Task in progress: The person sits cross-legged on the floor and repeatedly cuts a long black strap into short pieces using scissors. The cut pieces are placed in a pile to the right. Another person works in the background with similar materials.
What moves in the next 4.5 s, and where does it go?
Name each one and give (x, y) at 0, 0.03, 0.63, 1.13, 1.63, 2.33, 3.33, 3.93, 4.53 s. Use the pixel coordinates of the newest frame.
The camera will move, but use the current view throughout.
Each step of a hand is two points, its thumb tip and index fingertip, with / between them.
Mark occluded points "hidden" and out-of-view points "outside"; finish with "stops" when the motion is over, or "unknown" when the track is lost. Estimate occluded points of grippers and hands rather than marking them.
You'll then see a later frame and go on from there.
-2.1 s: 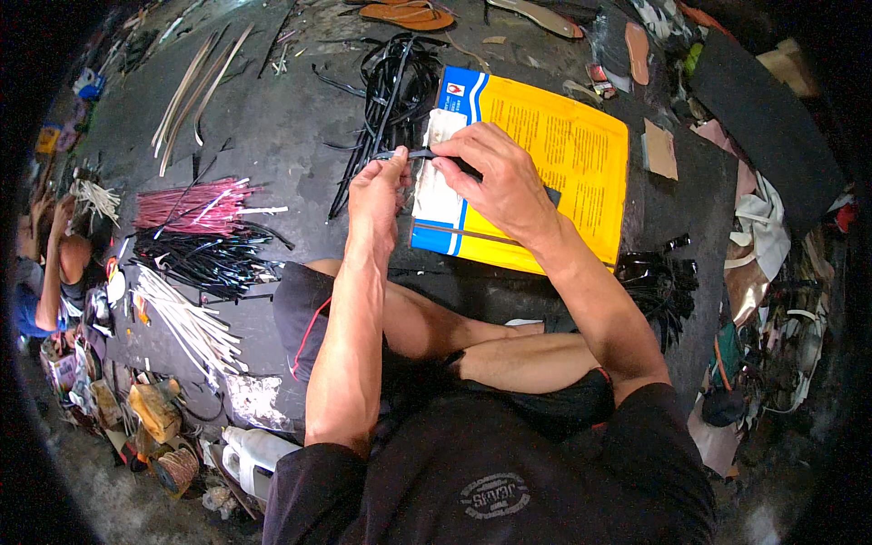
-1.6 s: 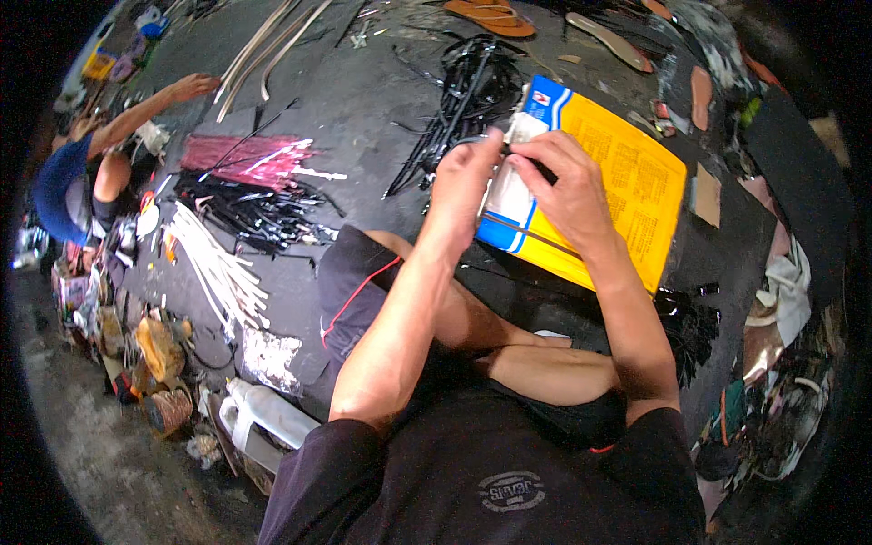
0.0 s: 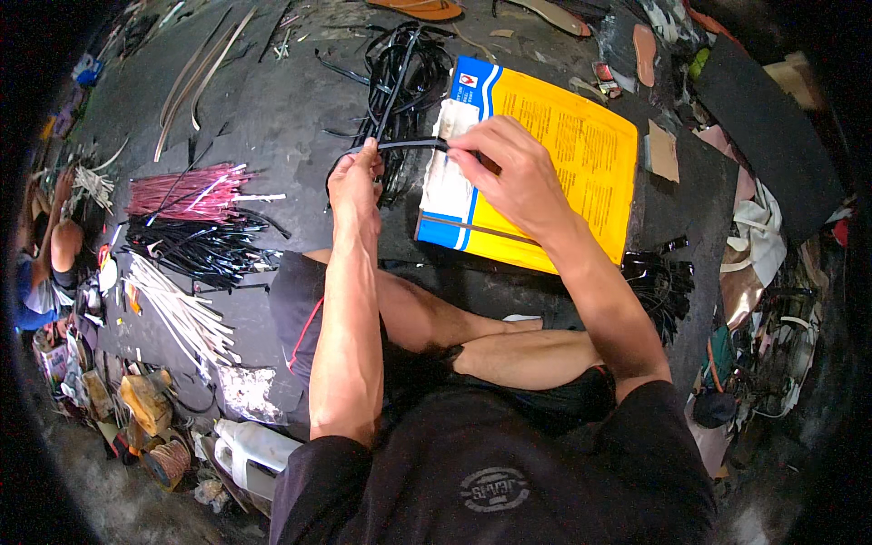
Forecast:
black strap: (384, 146) (383, 145) (358, 134) (351, 42) hidden hidden hidden hidden hidden
black strap: hidden hidden hidden hidden hidden (640, 323) (509, 283) (502, 286) (295, 193)
left hand: (371, 139)/(373, 154) (369, 139)/(371, 154) (331, 133)/(344, 136) (327, 32)/(333, 25) (414, 248)/(422, 237) (610, 336)/(606, 321) (500, 290)/(504, 276) (492, 280)/(495, 273) (177, 194)/(180, 192)
right hand: (455, 153)/(457, 143) (455, 152)/(456, 142) (457, 168)/(446, 139) (527, 280)/(537, 249) (659, 274)/(671, 275) (668, 335)/(670, 314) (517, 293)/(521, 284) (512, 291)/(514, 285) (674, 302)/(679, 307)

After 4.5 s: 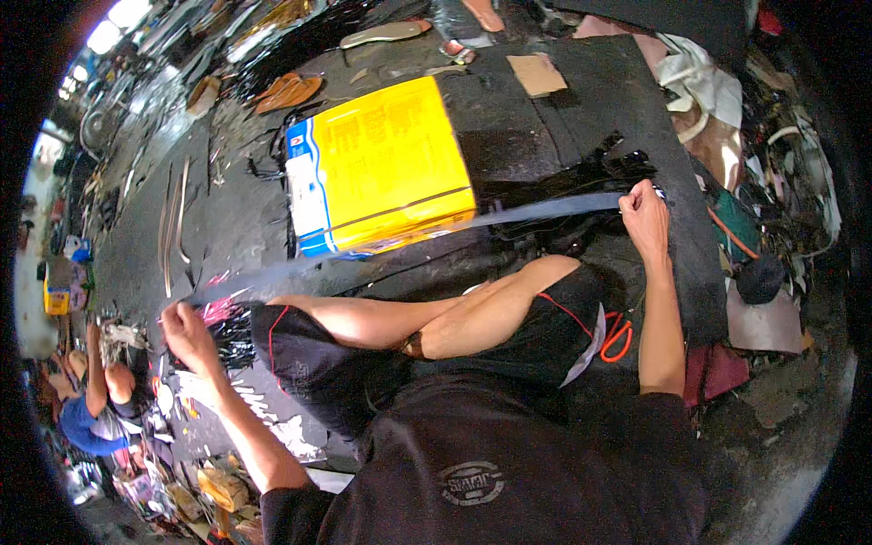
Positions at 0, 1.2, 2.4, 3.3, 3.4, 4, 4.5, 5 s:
black strap: (259, 277) (432, 204) (408, 165) (403, 170) (403, 171) (409, 169) (404, 171) (409, 177)
black strap: (559, 207) hidden (587, 213) stops
left hand: (181, 304)/(184, 304) (358, 265)/(359, 269) (300, 196)/(303, 201) (300, 195)/(305, 199) (300, 195)/(306, 200) (296, 205)/(302, 207) (297, 197)/(305, 208) (275, 214)/(293, 213)
right hand: (626, 196)/(634, 198) (569, 106)/(562, 112) (319, 187)/(308, 181) (311, 199)/(307, 189) stops

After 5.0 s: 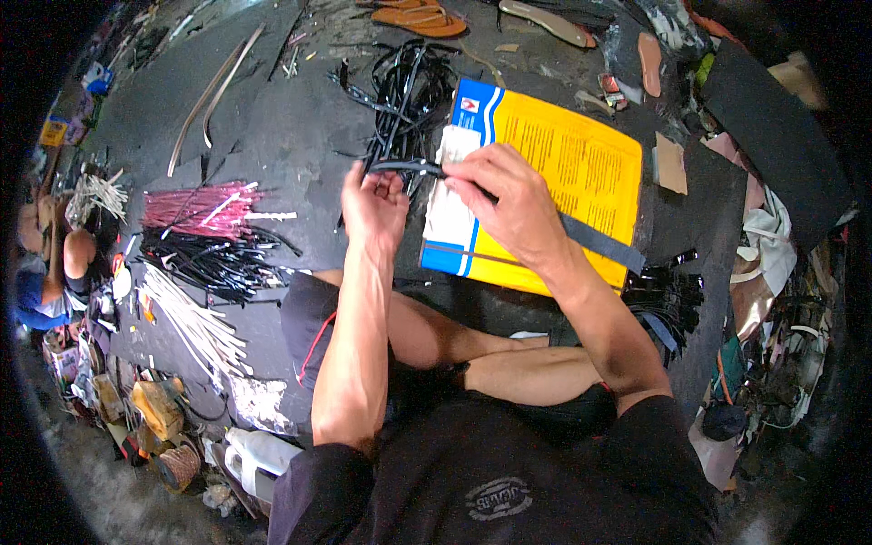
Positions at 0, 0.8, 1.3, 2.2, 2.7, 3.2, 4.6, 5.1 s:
black strap: (561, 223) (467, 187) (433, 174) (386, 168) (364, 165) (338, 171) (333, 171) (357, 141)
left hand: (364, 155)/(387, 166) (371, 153)/(392, 163) (416, 164)/(420, 181) (415, 164)/(417, 185) (406, 164)/(405, 181) (390, 162)/(390, 180) (444, 165)/(420, 178) (382, 131)/(385, 126)
right hand: (454, 185)/(452, 170) (451, 184)/(453, 173) (456, 192)/(461, 176) (452, 194)/(459, 180) (457, 190)/(461, 179) (455, 189)/(461, 179) (470, 197)/(463, 179) (457, 209)/(461, 163)

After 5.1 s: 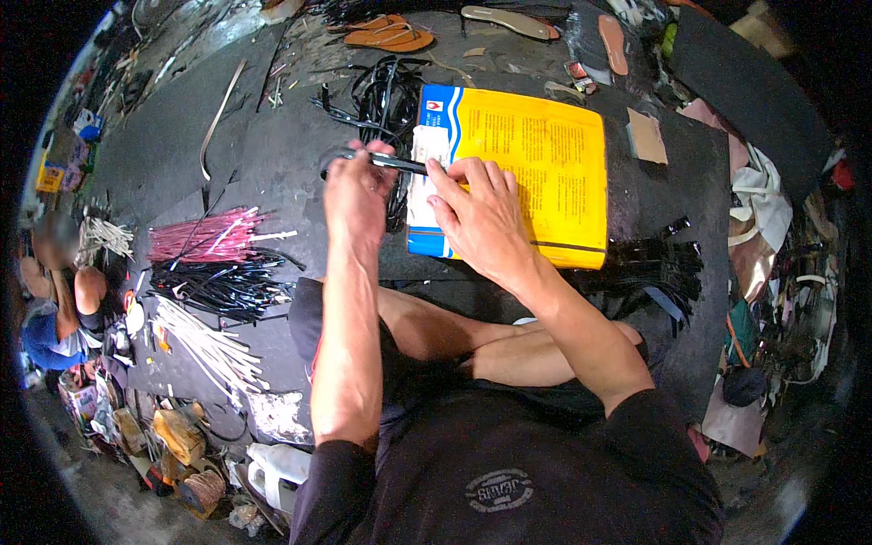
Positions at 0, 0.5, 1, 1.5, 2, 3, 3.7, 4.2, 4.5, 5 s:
black strap: (341, 154) (323, 104) hidden hidden hidden hidden hidden hidden hidden hidden
black strap: (664, 302) (664, 302) (655, 294) (646, 289) (654, 297) (544, 213) (573, 207) (556, 207) stops
left hand: (363, 143)/(365, 139) (313, 113)/(315, 92) (296, 193)/(305, 211) (357, 227)/(361, 211) (512, 296)/(520, 280) (441, 208)/(435, 214) (410, 167)/(406, 171) (404, 159)/(411, 171) (411, 169)/(410, 171) (395, 168)/(399, 171)
right hand: (437, 202)/(435, 160) (591, 310)/(596, 282) (672, 301)/(671, 298) (654, 304)/(660, 299) (651, 311)/(661, 305) (667, 234)/(676, 241) (443, 164)/(439, 157) (428, 185)/(430, 165) (427, 178)/(428, 161) (436, 180)/(433, 163)

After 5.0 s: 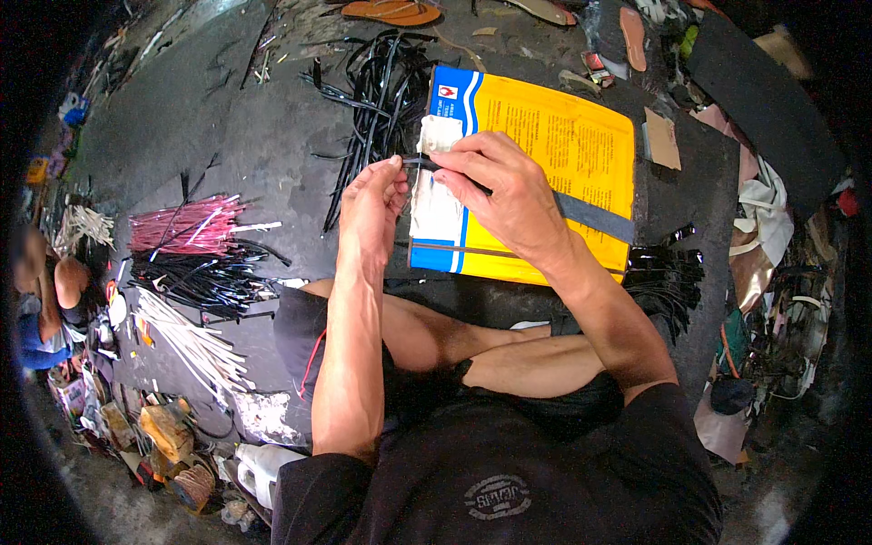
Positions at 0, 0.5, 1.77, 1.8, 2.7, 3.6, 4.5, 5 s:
black strap: (572, 210) (558, 202) (449, 174) (441, 166) (370, 171) (321, 184) (322, 171) (329, 169)
left hand: (394, 159)/(398, 162) (373, 170)/(387, 167) (391, 163)/(392, 175) (389, 161)/(390, 173) (385, 160)/(388, 175) (368, 163)/(370, 178) (420, 148)/(415, 162) (425, 146)/(404, 157)
right hand: (443, 179)/(442, 159) (437, 175)/(433, 159) (433, 181)/(433, 166) (434, 179)/(434, 164) (434, 179)/(438, 162) (436, 169)/(437, 156) (453, 162)/(456, 153) (448, 177)/(446, 153)

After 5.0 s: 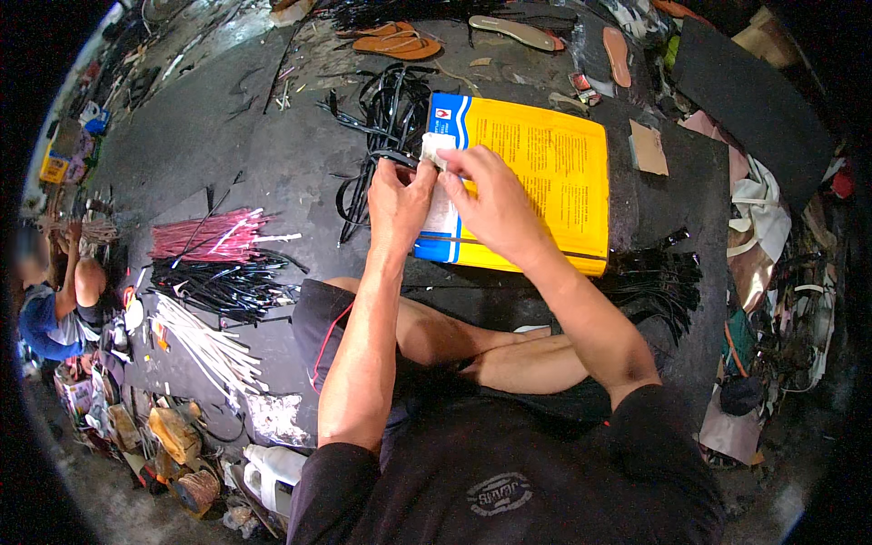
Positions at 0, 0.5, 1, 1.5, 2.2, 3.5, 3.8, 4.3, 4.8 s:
black strap: (347, 180) (339, 75) hidden hidden hidden hidden hidden hidden hidden
black strap: hidden hidden hidden hidden (584, 296) (590, 294) (549, 309) (480, 299) (387, 359)
black strap: hidden hidden hidden hidden hidden hidden hidden (564, 290) (703, 318)
left hand: (427, 161)/(411, 173) (304, 66)/(319, 49) (402, 251)/(407, 235) (497, 321)/(500, 308) (537, 294)/(539, 290) (544, 297)/(540, 286) (541, 314)/(543, 309) (426, 304)/(427, 307) (243, 329)/(239, 319)
right hand: (447, 184)/(444, 165) (442, 218)/(454, 177) (651, 281)/(649, 278) (620, 260)/(626, 256) (620, 294)/(620, 290) (651, 283)/(663, 275) (556, 320)/(561, 313) (593, 292)/(601, 293) (728, 303)/(732, 307)

